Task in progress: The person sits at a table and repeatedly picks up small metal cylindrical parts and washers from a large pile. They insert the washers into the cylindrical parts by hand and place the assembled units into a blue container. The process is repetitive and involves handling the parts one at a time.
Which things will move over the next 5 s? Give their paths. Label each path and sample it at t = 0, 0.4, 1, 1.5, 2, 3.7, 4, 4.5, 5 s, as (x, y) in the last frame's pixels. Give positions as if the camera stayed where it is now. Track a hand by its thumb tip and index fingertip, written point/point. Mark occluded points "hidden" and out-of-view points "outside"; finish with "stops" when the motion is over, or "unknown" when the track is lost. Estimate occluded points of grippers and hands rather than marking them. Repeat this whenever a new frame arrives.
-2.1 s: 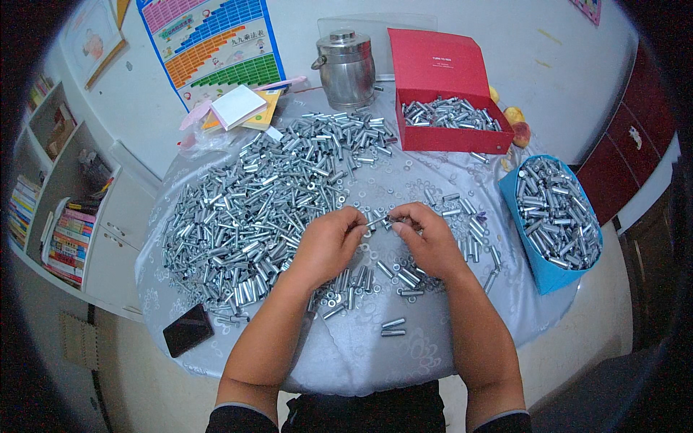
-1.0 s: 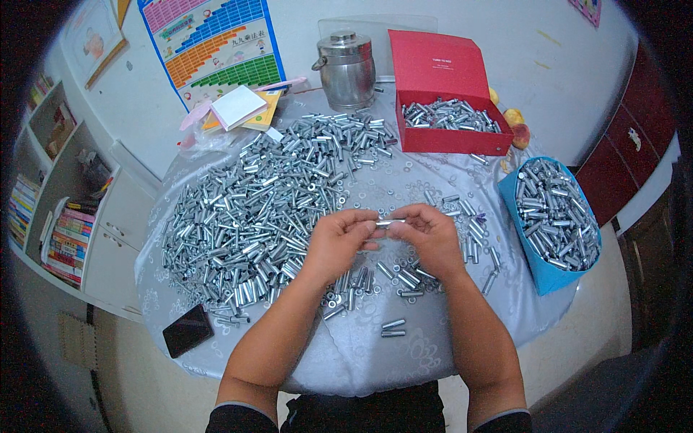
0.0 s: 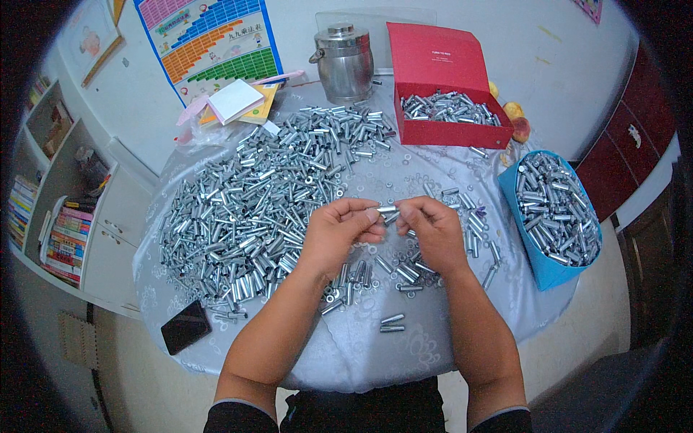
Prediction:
silver metal sleeve: (386, 209) (357, 192) (366, 200) (372, 205) (377, 210) (381, 213) (385, 214) (384, 214) (377, 207)
small spring washer: hidden hidden hidden hidden hidden (410, 210) (404, 211) (396, 213) hidden
left hand: (372, 211)/(374, 205) (345, 197)/(348, 193) (354, 203)/(357, 199) (356, 205)/(363, 205) (360, 208)/(368, 210) (364, 210)/(372, 213) (367, 212)/(376, 216) (366, 212)/(374, 218) (359, 206)/(368, 210)
right hand: (406, 208)/(399, 209) (384, 240)/(387, 235) (372, 257)/(379, 248) (399, 210)/(398, 208) (401, 204)/(396, 204) (414, 209)/(412, 209) (408, 211)/(404, 210) (399, 219)/(400, 214) (392, 270)/(395, 258)

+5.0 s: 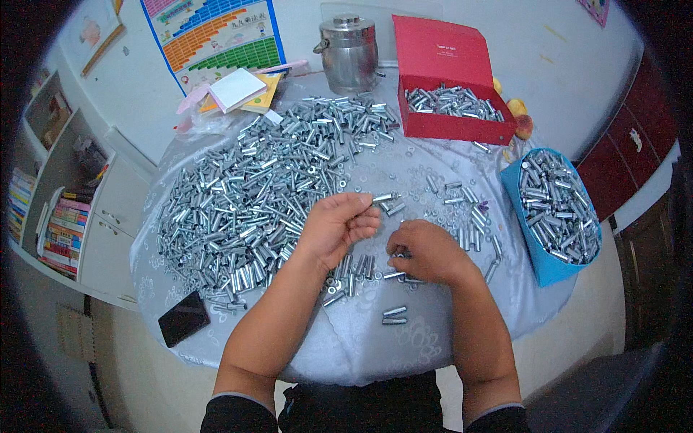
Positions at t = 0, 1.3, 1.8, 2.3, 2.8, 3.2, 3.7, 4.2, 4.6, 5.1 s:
silver metal sleeve: (381, 198) (388, 205) (394, 209) (392, 207) (397, 209) (407, 211) (458, 221) (510, 240) (554, 229) hidden
small metal nut: hidden (409, 206) (410, 207) (407, 206) (413, 209) (422, 212) (472, 224) (521, 245) (563, 235) hidden
left hand: (363, 197)/(371, 201) (370, 201)/(379, 207) (378, 207)/(383, 205) (379, 209)/(383, 203) (384, 215)/(387, 205) (400, 216)/(402, 206) (450, 223)/(453, 213) (504, 241)/(507, 231) (547, 234)/(550, 224) (555, 242)/(557, 231)
right hand: (394, 262)/(397, 250) (409, 211)/(408, 198) (412, 207)/(410, 211) (411, 202)/(408, 210) (414, 203)/(412, 222) (430, 205)/(422, 223) (481, 222)/(471, 231) (529, 240)/(517, 256) (565, 241)/(565, 235) (572, 239)/(576, 234)

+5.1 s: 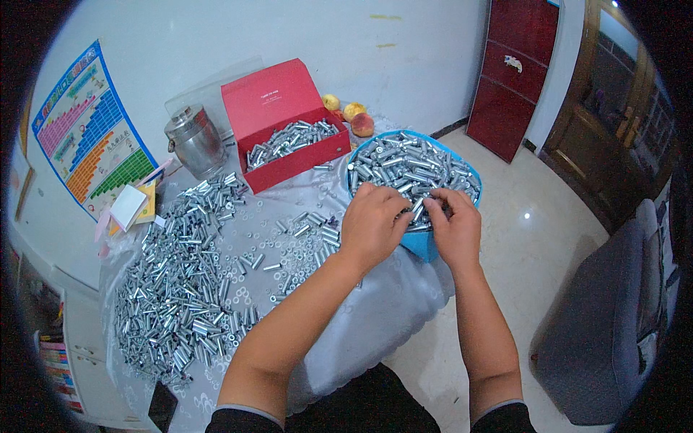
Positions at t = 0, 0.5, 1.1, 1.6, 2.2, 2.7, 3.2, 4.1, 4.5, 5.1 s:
silver metal sleeve: hidden hidden hidden hidden hidden hidden hidden (248, 270) (239, 261) (222, 259)
silver threaded bolt: hidden hidden hidden hidden hidden hidden (230, 278) (237, 268) (234, 264) hidden
left hand: (409, 218)/(405, 207) (390, 219)/(387, 210) (266, 256)/(263, 252) (246, 267)/(244, 264) (218, 281)/(216, 275) (233, 288)/(229, 284) (231, 287)/(228, 282) (220, 266)/(225, 258) (229, 266)/(236, 259) (212, 262)/(219, 261)
right hand: (430, 203)/(436, 196) (420, 208)/(425, 202) (315, 231)/(320, 228) (275, 243)/(280, 239) (260, 256)/(266, 252) (258, 261)/(263, 256) (252, 273)/(256, 263) (248, 273)/(251, 265) (246, 263)/(248, 258) (250, 277)/(252, 270)

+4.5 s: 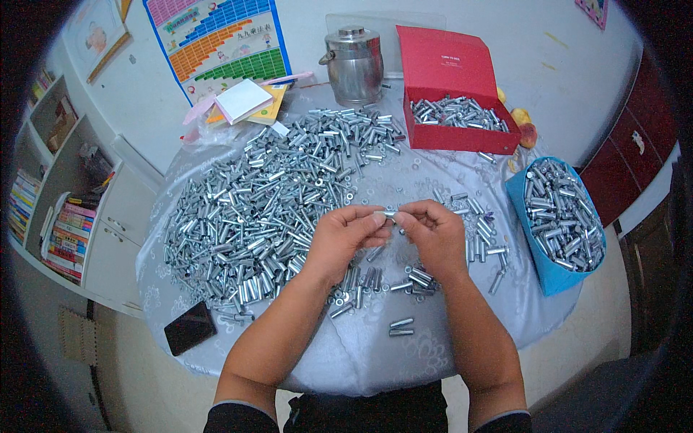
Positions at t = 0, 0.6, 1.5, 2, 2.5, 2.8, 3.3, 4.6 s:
silver metal sleeve: (389, 214) (364, 202) (378, 212) (380, 212) (380, 213) (383, 216) (384, 216) (375, 203)
left hand: (376, 215)/(382, 210) (352, 200)/(357, 202) (362, 208)/(371, 212) (365, 209)/(373, 214) (365, 210)/(371, 215) (367, 211)/(374, 218) (367, 214)/(376, 217) (356, 205)/(367, 204)
right hand: (400, 220)/(401, 215) (381, 233)/(386, 227) (402, 208)/(399, 207) (396, 214)/(395, 211) (406, 259)/(407, 253) (412, 215)/(409, 214) (406, 214)/(402, 214) (391, 293)/(394, 282)

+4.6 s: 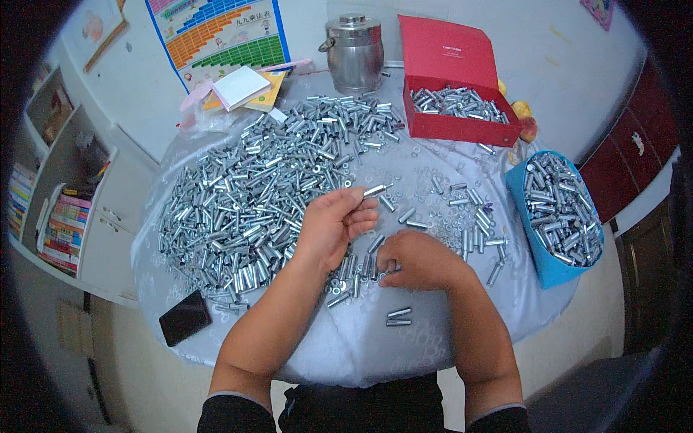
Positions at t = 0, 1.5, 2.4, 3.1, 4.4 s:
silver metal sleeve: (374, 191) (386, 203) (386, 205) (388, 206) (365, 192)
small metal nut: hidden (409, 193) (401, 206) (401, 206) (378, 192)
left hand: (354, 192)/(365, 191) (370, 202)/(380, 201) (371, 201)/(381, 203) (371, 202)/(381, 203) (354, 195)/(360, 189)
right hand: (389, 283)/(392, 271) (412, 191)/(407, 206) (405, 199)/(407, 218) (406, 200)/(406, 214) (405, 201)/(403, 203)

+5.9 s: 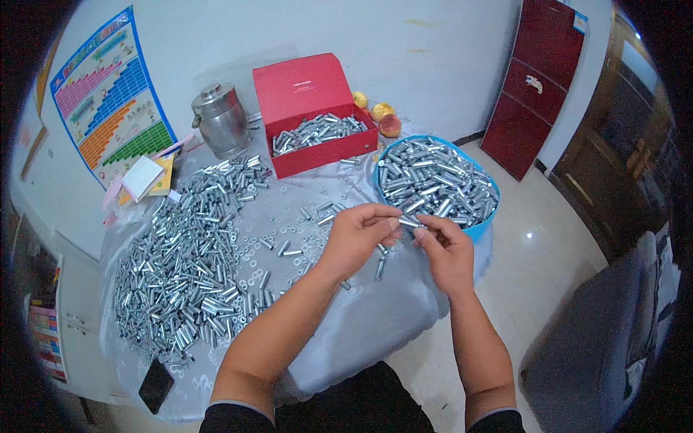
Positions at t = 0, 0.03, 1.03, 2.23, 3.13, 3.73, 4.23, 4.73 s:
silver metal sleeve: (409, 222) (413, 219) (442, 157) hidden hidden hidden hidden hidden
silver metal sleeve: hidden hidden hidden hidden (287, 239) (265, 234) (268, 237) (255, 251)
silver threaded bolt: hidden hidden hidden hidden hidden (238, 252) (258, 246) (248, 253)
left hand: (393, 220)/(398, 213) (398, 217)/(402, 210) (430, 158)/(431, 152) (236, 250)/(238, 244) (237, 273)/(230, 270) (235, 245)/(236, 243) (254, 257)/(258, 246) (257, 258)/(254, 233)
right hand: (418, 234)/(419, 221) (422, 231)/(423, 218) (454, 165)/(457, 162) (282, 230)/(286, 228) (279, 241)/(282, 235) (271, 236)/(270, 234) (276, 228)/(273, 232) (265, 245)/(265, 250)

